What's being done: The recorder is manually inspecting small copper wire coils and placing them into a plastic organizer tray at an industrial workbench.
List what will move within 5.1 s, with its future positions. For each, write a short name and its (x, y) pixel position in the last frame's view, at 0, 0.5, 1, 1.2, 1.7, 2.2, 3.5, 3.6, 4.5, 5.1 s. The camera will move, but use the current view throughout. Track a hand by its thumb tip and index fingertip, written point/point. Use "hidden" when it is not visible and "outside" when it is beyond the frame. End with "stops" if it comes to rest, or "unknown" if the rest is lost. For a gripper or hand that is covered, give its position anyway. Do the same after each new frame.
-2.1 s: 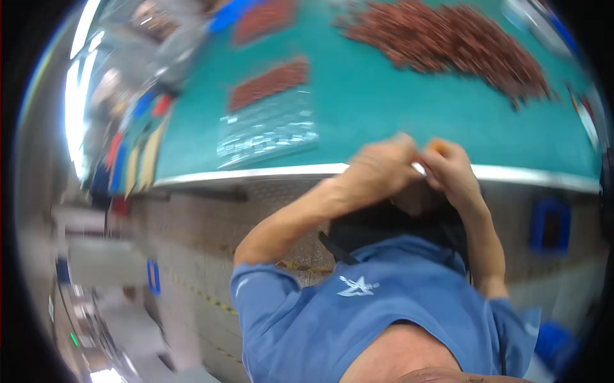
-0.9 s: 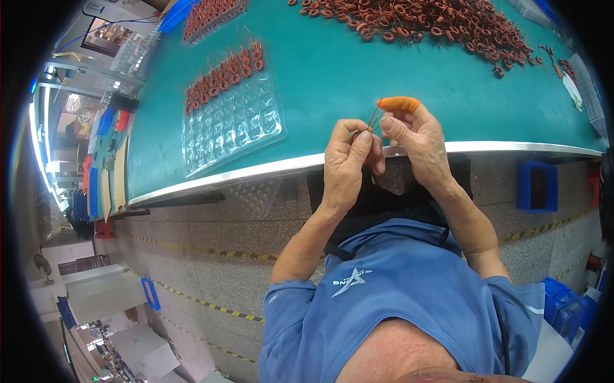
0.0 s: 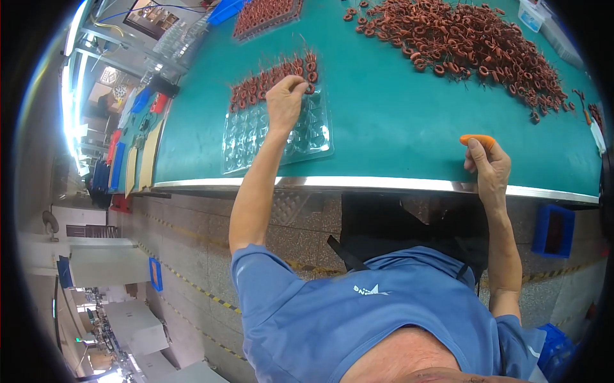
copper wire ring coil: (534, 119) (534, 119) (534, 119) (526, 131) (446, 167) (452, 169) (434, 182) (429, 181) (435, 186) (426, 176)
left hand: (306, 83)/(304, 81) (278, 89)/(277, 84) (323, 159)/(328, 154) (396, 180)/(405, 174) (449, 169)/(452, 159) (448, 161)/(456, 163) (436, 181)/(435, 175) (437, 186)/(436, 176) (443, 190)/(443, 179) (425, 172)/(430, 167)
right hand: (473, 140)/(464, 140) (500, 138)/(505, 127) (529, 119)/(532, 113) (528, 122)/(525, 119) (474, 155)/(463, 138) (463, 170)/(471, 168) (459, 164)/(445, 167) (459, 163)/(445, 167) (450, 188)/(456, 177) (456, 184)/(443, 188)

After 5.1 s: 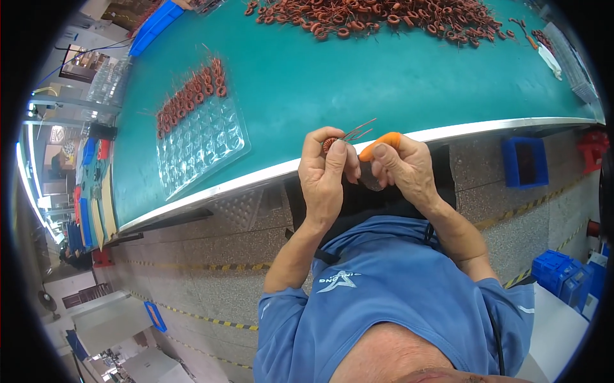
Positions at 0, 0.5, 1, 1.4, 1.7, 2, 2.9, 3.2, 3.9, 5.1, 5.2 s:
copper wire ring coil: (331, 146) (339, 150) (347, 156) (346, 147) (330, 148) (235, 135) (207, 100) stops
left hand: (336, 141)/(342, 134) (352, 148)/(349, 138) (356, 165)/(352, 144) (356, 157)/(351, 141) (330, 150)/(339, 140) (230, 128)/(234, 125) (205, 95)/(202, 90) (342, 130)/(341, 118) (376, 127)/(376, 120) (364, 119)/(371, 104) (370, 130)/(371, 114)
right hand: (377, 144)/(367, 151) (381, 123)/(366, 130) (368, 136)/(364, 154) (370, 140)/(370, 148) (352, 136)/(352, 137) (398, 106)/(392, 99) (391, 111)/(387, 86) (391, 135)/(372, 83) (364, 162)/(366, 101) (374, 153)/(362, 127) (372, 154)/(360, 129)

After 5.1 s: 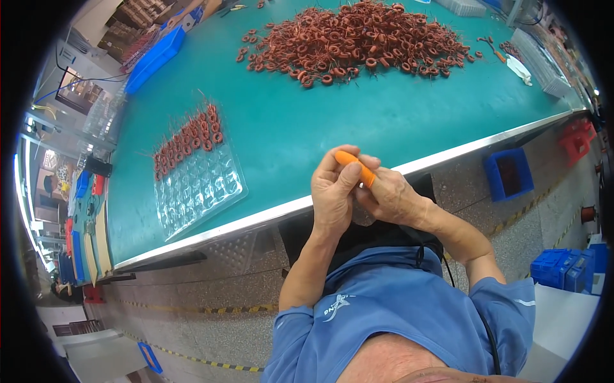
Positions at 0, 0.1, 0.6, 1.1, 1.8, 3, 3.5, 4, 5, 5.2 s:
copper wire ring coil: hidden hidden hidden hidden (345, 80) (334, 146) (315, 163) (322, 166) (321, 185) (320, 184)
left hand: (351, 160)/(356, 146) (356, 170)/(356, 155) (341, 164)/(335, 153) (345, 164)/(342, 157) (337, 133)/(310, 112) (329, 139)/(344, 139) (321, 159)/(326, 148) (333, 165)/(326, 149) (333, 186)/(336, 172) (334, 186)/(334, 173)
right hand: (361, 190)/(349, 167) (360, 191)/(347, 169) (345, 50)/(340, 41) (350, 43)/(350, 41) (346, 69)/(340, 70) (346, 144)/(345, 136) (338, 125)/(327, 129) (350, 146)/(350, 139) (359, 152)/(346, 159) (358, 152)/(347, 157)

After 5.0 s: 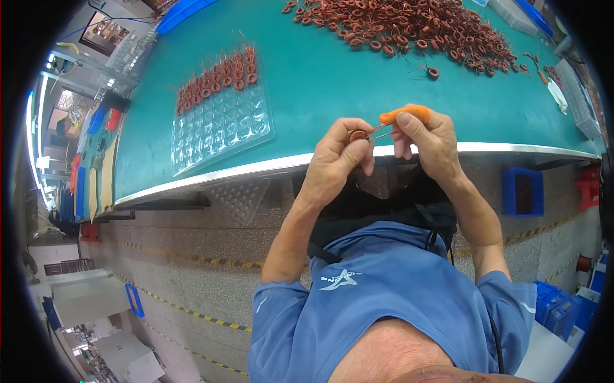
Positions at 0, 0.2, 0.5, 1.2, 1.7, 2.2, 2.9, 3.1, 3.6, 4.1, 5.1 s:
copper wire ring coil: (358, 138) (357, 136) (360, 140) (367, 139) (364, 132) (356, 140) (204, 104) (219, 92) (224, 93) stops
copper wire ring coil: (433, 73) (433, 73) (433, 73) (433, 73) (433, 73) (433, 73) (433, 73) (433, 73) (433, 73) (376, 104) (385, 140)
left hand: (367, 142)/(372, 130) (369, 143)/(370, 131) (356, 131)/(371, 135) (376, 142)/(372, 129) (375, 152)/(367, 128) (359, 140)/(364, 130) (206, 99)/(205, 95) (219, 87)/(217, 86) (212, 94)/(211, 90) (334, 120)/(336, 105) (388, 150)/(387, 140)
right hand: (401, 115)/(385, 120) (400, 114)/(386, 118) (394, 127)/(394, 131) (391, 126)/(381, 138) (383, 133)/(385, 138) (377, 125)/(370, 115) (412, 105)/(406, 102) (403, 112)/(399, 106) (424, 78)/(433, 65) (381, 99)/(374, 95) (392, 129)/(385, 126)

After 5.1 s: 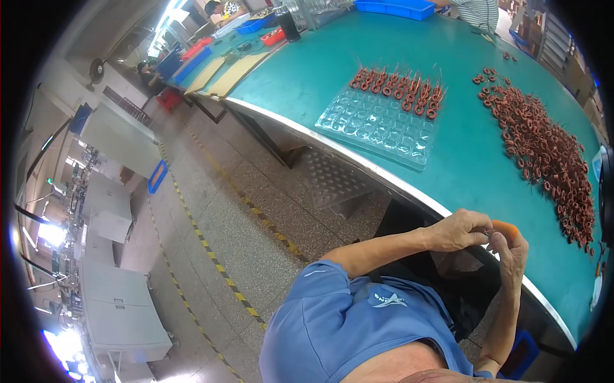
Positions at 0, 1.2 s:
copper wire ring coil: (490, 233) (477, 217)
left hand: (486, 240)/(489, 233) (481, 215)/(483, 222)

